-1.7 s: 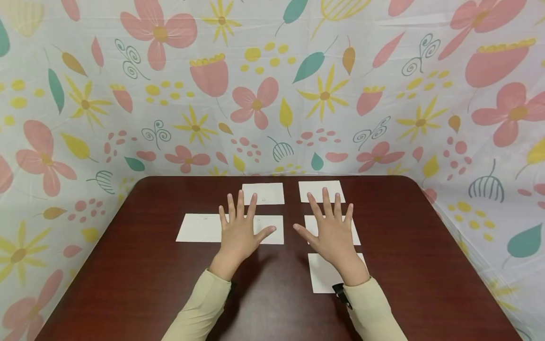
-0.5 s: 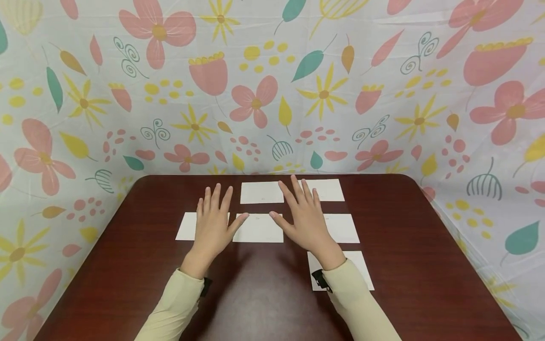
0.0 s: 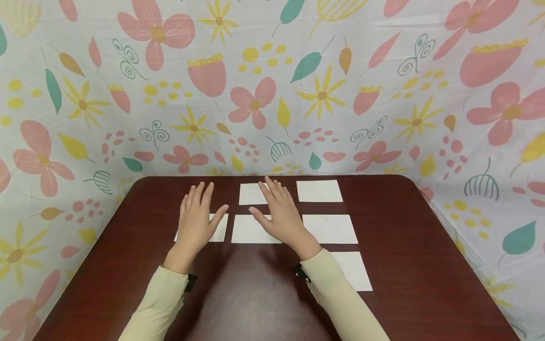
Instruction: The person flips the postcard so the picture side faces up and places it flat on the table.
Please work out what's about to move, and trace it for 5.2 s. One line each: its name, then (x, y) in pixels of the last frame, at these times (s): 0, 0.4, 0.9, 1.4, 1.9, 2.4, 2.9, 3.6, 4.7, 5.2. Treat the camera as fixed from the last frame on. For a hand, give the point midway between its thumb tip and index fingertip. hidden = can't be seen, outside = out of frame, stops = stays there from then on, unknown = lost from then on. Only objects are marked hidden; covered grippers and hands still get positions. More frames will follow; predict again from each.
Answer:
green postcard with three lines of white text: (201, 227) (201, 227) (201, 227) (201, 227) (205, 227) (205, 227) (203, 226) (202, 219) (201, 209) (204, 211)
left hand: (228, 196) (213, 195) (201, 201) (193, 218) (194, 221) (192, 220) (189, 220) (186, 215) (177, 201) (186, 210)
right hand: (264, 196) (247, 197) (231, 216) (228, 226) (227, 227) (227, 227) (228, 224) (234, 218) (232, 212) (235, 212)

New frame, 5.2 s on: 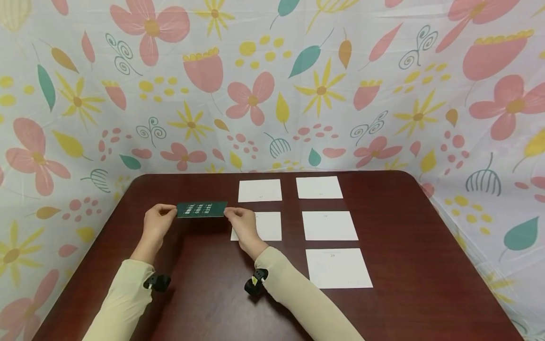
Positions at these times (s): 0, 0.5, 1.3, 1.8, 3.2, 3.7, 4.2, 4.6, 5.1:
green postcard with three lines of white text: (202, 209) (201, 213) (199, 225) stops
left hand: (184, 208) (184, 209) (188, 221) (188, 222) (228, 209) (238, 212) (242, 217) stops
right hand: (233, 210) (233, 214) (230, 223) (230, 224) (259, 211) (281, 213) (289, 220) (290, 220) (294, 221)

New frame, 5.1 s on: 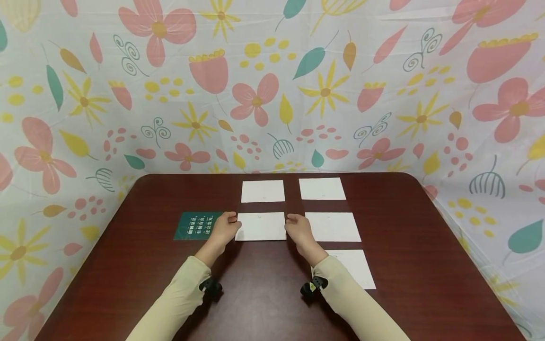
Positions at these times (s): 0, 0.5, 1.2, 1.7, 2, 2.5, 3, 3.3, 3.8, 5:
cream postcard with red text: (261, 226) (261, 222) (259, 214) (260, 208) (260, 205) (259, 208) (259, 214) (259, 218) (258, 225) (259, 227)
left hand: (247, 218) (245, 219) (245, 213) (245, 207) (241, 203) (243, 206) (244, 212) (246, 215) stops
right hand: (297, 221) (296, 220) (293, 212) (294, 208) (295, 207) (294, 206) (293, 211) (293, 216) (291, 222) (289, 223)

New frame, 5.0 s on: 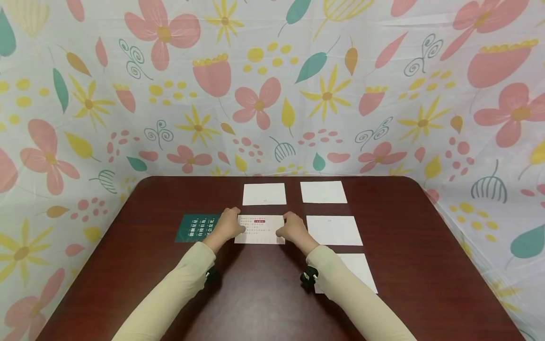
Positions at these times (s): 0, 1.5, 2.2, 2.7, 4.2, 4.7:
left hand: (250, 220) (254, 190) (252, 189) (252, 189) (249, 182) (252, 185)
right hand: (290, 226) (289, 192) (292, 191) (293, 189) (295, 181) (294, 186)

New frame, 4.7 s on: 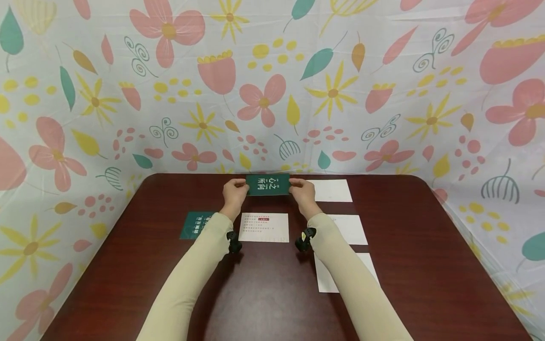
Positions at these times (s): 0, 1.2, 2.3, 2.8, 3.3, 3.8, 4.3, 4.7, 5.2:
left hand: (256, 183) (259, 194) (259, 193) (264, 191) (281, 199) (305, 223) (319, 251) (325, 263) (331, 269)
right hand: (299, 185) (295, 195) (295, 194) (300, 191) (320, 196) (347, 208) (375, 229) (385, 248) (384, 261)

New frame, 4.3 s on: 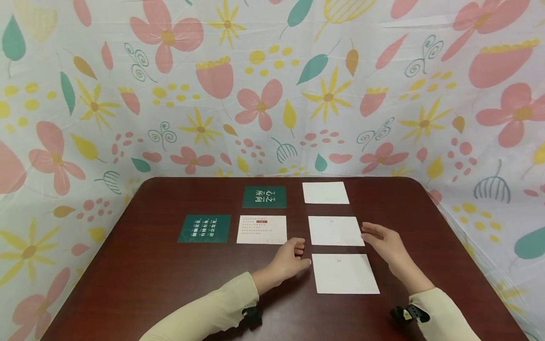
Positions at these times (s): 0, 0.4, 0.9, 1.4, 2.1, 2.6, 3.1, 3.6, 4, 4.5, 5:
green postcard with white and faded lettering: (344, 274) (344, 274) (346, 273) (347, 271) (344, 258) (344, 254) (345, 251) (345, 257) (345, 259) (346, 266) (346, 272)
left hand: (317, 252) (322, 264) (328, 269) (328, 265) (322, 250) (324, 252) (325, 249) (326, 252) (325, 248) (326, 259) (325, 266)
right hand: (371, 229) (381, 248) (380, 261) (381, 257) (379, 250) (381, 252) (382, 250) (380, 252) (380, 251) (379, 260) (378, 266)

